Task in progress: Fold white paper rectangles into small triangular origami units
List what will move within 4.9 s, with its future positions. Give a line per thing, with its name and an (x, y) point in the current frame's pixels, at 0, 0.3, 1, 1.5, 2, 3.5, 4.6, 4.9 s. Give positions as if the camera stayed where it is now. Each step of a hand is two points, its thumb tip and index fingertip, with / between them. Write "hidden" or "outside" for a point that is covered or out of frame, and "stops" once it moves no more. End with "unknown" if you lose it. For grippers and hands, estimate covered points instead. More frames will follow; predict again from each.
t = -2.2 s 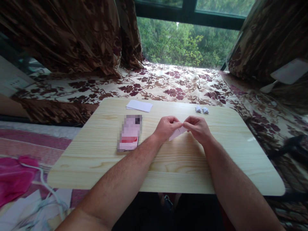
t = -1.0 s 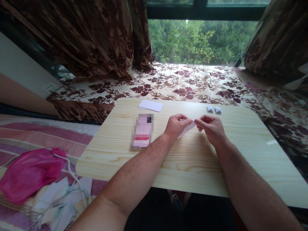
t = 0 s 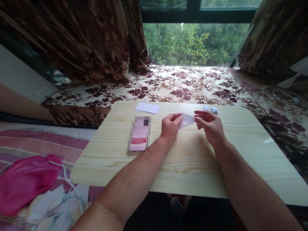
folded white paper: (186, 120) (186, 120) (185, 120) (190, 122) (189, 121) (193, 122) (192, 118) (189, 120)
left hand: (184, 117)/(182, 114) (182, 117)/(181, 113) (184, 117)/(182, 114) (189, 122)/(187, 117) (187, 122)/(185, 118) (189, 121)/(188, 121) (191, 121)/(190, 121) (189, 119)/(186, 120)
right hand: (195, 118)/(195, 113) (189, 126)/(191, 112) (191, 119)/(190, 114) (196, 114)/(196, 119) (194, 118)/(195, 119) (196, 119)/(196, 118) (195, 119)/(200, 114) (191, 120)/(195, 119)

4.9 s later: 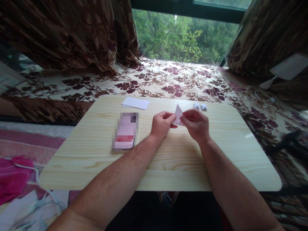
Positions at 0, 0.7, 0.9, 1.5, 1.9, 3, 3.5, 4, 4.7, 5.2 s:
right hand: (181, 117)/(184, 116) (180, 118)/(181, 116) (180, 119)/(181, 116) (182, 119)/(180, 121) (181, 119)/(180, 122) (182, 118)/(179, 119) (183, 118)/(181, 121) (179, 119)/(179, 121) (179, 122)/(178, 124) (182, 119)/(179, 117)

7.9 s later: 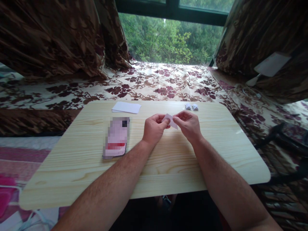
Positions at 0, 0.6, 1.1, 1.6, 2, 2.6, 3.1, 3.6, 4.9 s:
left hand: (173, 119)/(170, 118) (172, 119)/(170, 116) (173, 120)/(172, 118) (173, 120)/(172, 117) (171, 119)/(171, 120) (175, 123)/(174, 120) (176, 122)/(176, 120) (176, 121)/(177, 120) (171, 117)/(172, 120)

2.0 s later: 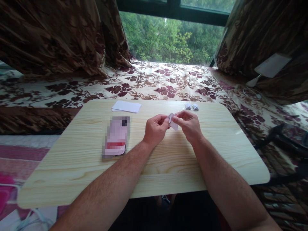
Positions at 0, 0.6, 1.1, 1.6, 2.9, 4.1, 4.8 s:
folded white paper: (173, 121) (174, 121) (174, 121) (175, 121) (173, 121) (175, 126) (175, 128)
left hand: (171, 118)/(171, 120) (176, 123)/(174, 120) (176, 122)/(176, 120) (176, 121)/(177, 120) (171, 117)/(172, 119) (172, 119)/(173, 124) (173, 120)/(173, 127)

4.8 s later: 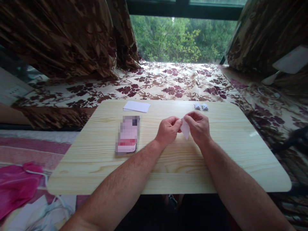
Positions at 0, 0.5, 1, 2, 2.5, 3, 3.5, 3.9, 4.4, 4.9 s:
folded white paper: (185, 128) (183, 129) (182, 126) (182, 125) (180, 127) (179, 125) (181, 122) stops
left hand: (183, 120)/(183, 127) (181, 120)/(179, 127) (178, 119)/(178, 126) (179, 119)/(177, 125) (179, 120)/(178, 123) (178, 120)/(177, 122) (178, 117)/(176, 120) (178, 116)/(176, 119) (179, 118)/(175, 122) (178, 118)/(175, 121)
right hand: (185, 117)/(185, 120) (182, 118)/(183, 122) (180, 119)/(182, 121) (180, 120)/(181, 124) (179, 124)/(179, 128) stops

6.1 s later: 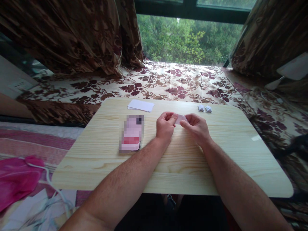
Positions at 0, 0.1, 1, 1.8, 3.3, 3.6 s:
folded white paper: (180, 119) (178, 117) (180, 116) (183, 113) (186, 120) (186, 120)
left hand: (178, 114)/(175, 116) (176, 113)/(172, 114) (179, 114)/(180, 120) (181, 116)/(178, 114) (183, 119)/(183, 117) (183, 118)/(183, 114)
right hand: (181, 121)/(182, 121) (182, 120)/(183, 120) (188, 120)/(187, 115) (190, 116)/(192, 114) (191, 117)/(189, 115) (193, 114)/(192, 110)

